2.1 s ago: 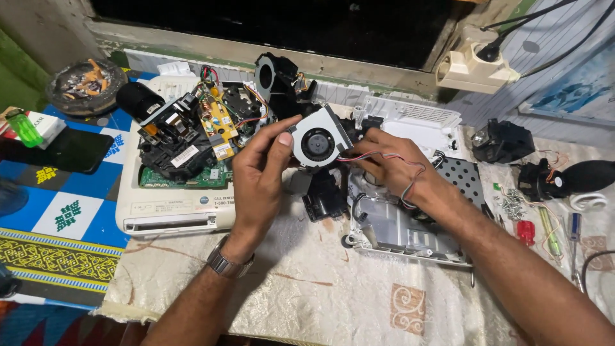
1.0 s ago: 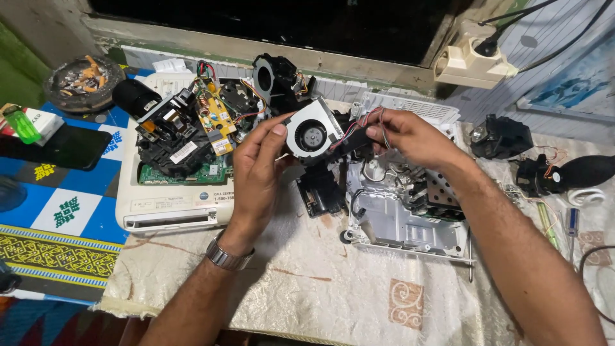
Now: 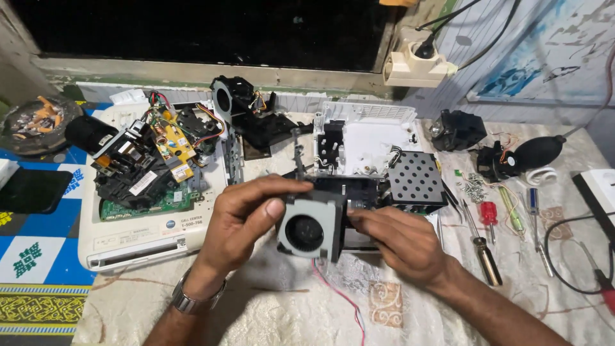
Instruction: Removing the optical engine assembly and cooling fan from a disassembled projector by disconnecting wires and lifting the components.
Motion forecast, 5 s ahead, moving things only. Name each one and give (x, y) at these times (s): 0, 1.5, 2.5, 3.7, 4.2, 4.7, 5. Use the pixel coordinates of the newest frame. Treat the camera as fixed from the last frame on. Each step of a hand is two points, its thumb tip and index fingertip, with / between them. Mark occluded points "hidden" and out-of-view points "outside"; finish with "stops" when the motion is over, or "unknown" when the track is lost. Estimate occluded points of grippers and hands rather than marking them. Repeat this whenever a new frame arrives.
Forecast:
blower fan with black duct and wires: (311, 225) (331, 196) (343, 191) (329, 190) (324, 187) (328, 191) (334, 194)
left hand: (278, 199)/(306, 182) (302, 182)/(323, 166) (296, 187)/(278, 162) (331, 202)/(305, 176) (327, 195)/(301, 174) (331, 200)/(305, 177) (336, 204)/(312, 176)
right hand: (368, 232)/(353, 224) (358, 222)/(375, 194) (355, 220)/(373, 166) (352, 225)/(360, 155) (359, 204)/(358, 146) (359, 199)/(357, 165) (352, 204)/(355, 173)

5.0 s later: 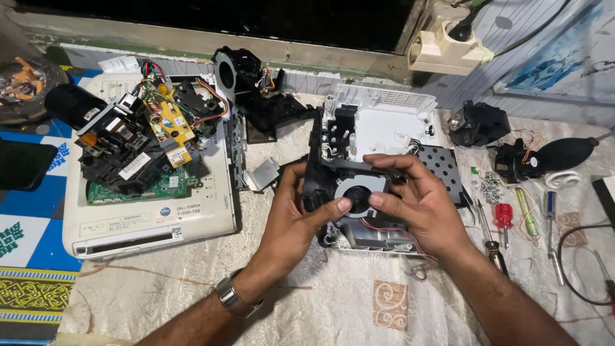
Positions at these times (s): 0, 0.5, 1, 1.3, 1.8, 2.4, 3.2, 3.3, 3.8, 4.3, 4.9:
left hand: (351, 202)/(324, 168) (327, 188)/(322, 173) (328, 186)/(321, 172) (329, 189)/(323, 177) (332, 191)/(326, 167) (351, 206)/(328, 178) (351, 207)/(337, 173) (352, 210)/(334, 170) (354, 211)/(330, 177) (352, 210)/(318, 177) (360, 225)/(331, 169)
right hand: (367, 203)/(371, 167) (365, 209)/(371, 148) (349, 218)/(367, 166) (349, 214)/(367, 166) (352, 218)/(371, 164) (360, 216)/(371, 167) (365, 217)/(371, 170) (366, 219)/(372, 170) (370, 223)/(378, 175) (360, 219)/(360, 166) (378, 224)/(372, 170)

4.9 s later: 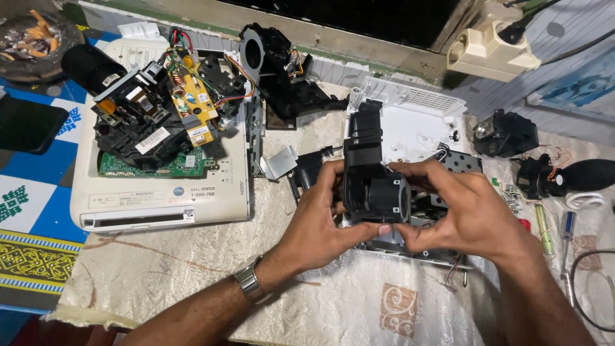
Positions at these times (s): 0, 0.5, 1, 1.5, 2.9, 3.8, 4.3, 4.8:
blower fan with black duct and wires: (375, 190) (378, 196) (369, 193) (364, 183) (359, 175) (363, 179) (362, 183) (391, 157)
left hand: (387, 230)/(358, 167) (390, 232)/(364, 171) (378, 232)/(358, 161) (378, 222)/(345, 153) (346, 187)/(340, 138) (361, 183)/(335, 157) (360, 183)/(334, 167) (294, 136)/(299, 122)
right hand: (399, 230)/(400, 173) (402, 243)/(399, 182) (398, 233)/(396, 178) (376, 227)/(394, 170) (422, 196)/(413, 146) (392, 183)/(389, 152) (386, 178)/(378, 166) (424, 151)/(416, 149)

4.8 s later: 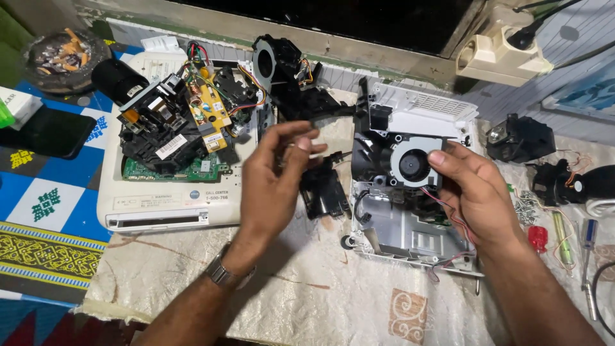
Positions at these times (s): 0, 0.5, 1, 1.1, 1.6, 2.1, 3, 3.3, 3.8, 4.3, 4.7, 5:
blower fan with black duct and wires: (400, 161) (395, 164) (392, 166) stops
left hand: (304, 142)/(309, 129) (281, 181)/(288, 172) (289, 171)/(293, 173) (296, 175)/(297, 176) (351, 188)/(367, 179) (359, 192)/(369, 182) (354, 191)/(375, 180) (350, 191)/(371, 179) (348, 200)/(368, 180) (342, 191)/(350, 174) (345, 197)/(354, 180) (354, 191)/(363, 184)
right hand: (432, 156)/(424, 154) (423, 157)/(416, 151) (422, 163)/(411, 148) (425, 164)/(414, 151) (422, 161)/(411, 147) (425, 166)/(415, 154) (423, 166)/(415, 154) (423, 168)/(416, 150) (420, 170)/(414, 147) (420, 171)/(417, 144) (420, 178)/(413, 146) (422, 175)/(414, 146)

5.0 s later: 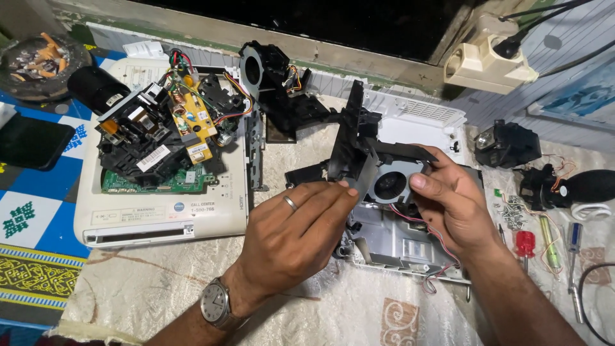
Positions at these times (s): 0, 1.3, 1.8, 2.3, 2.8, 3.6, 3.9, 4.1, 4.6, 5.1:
blower fan with black duct and wires: (383, 176) (380, 177) (390, 175) (383, 180) (372, 181) (352, 167) stops
small bent metal plate: (365, 177) (360, 181) (367, 183) (371, 200) (363, 210) (360, 192) (359, 191) (356, 191) (347, 186) (346, 186)
left hand: (345, 202)/(354, 194) (346, 207)/(350, 195) (364, 223)/(346, 179) (343, 217)/(308, 123) (346, 189)/(344, 169) (331, 188)/(330, 157) (325, 189)/(326, 154) (323, 188)/(325, 153) (314, 180)/(319, 165) (316, 178)/(322, 166)
right hand: (413, 182)/(404, 151) (410, 180)/(401, 153) (421, 179)/(404, 157) (414, 179)/(396, 151) (400, 181)/(408, 149) (363, 224)/(368, 180) (364, 221)/(371, 176) (361, 221)/(368, 179) (349, 241)/(361, 169) (352, 232)/(359, 182)

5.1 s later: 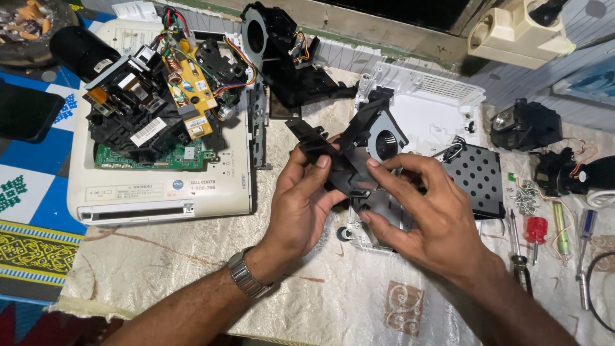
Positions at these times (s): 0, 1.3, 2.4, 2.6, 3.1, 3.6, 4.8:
blower fan with black duct and wires: (367, 146) (368, 159) (376, 179) (377, 178) (377, 171) (374, 170) (385, 161)
small bent metal plate: (358, 168) (358, 175) (349, 187) (349, 187) hidden hidden (371, 191)
left hand: (327, 159)/(333, 146) (331, 163)/(333, 141) (354, 177)/(345, 149) (355, 172)/(352, 147) (354, 170)/(350, 148) (352, 172)/(345, 143) (338, 173)/(353, 139)
right hand: (363, 217)/(374, 164) (388, 208)/(400, 148) (392, 222)/(424, 150) (394, 219)/(423, 157) (396, 212)/(412, 155) (393, 213)/(400, 171) (410, 190)/(437, 144)

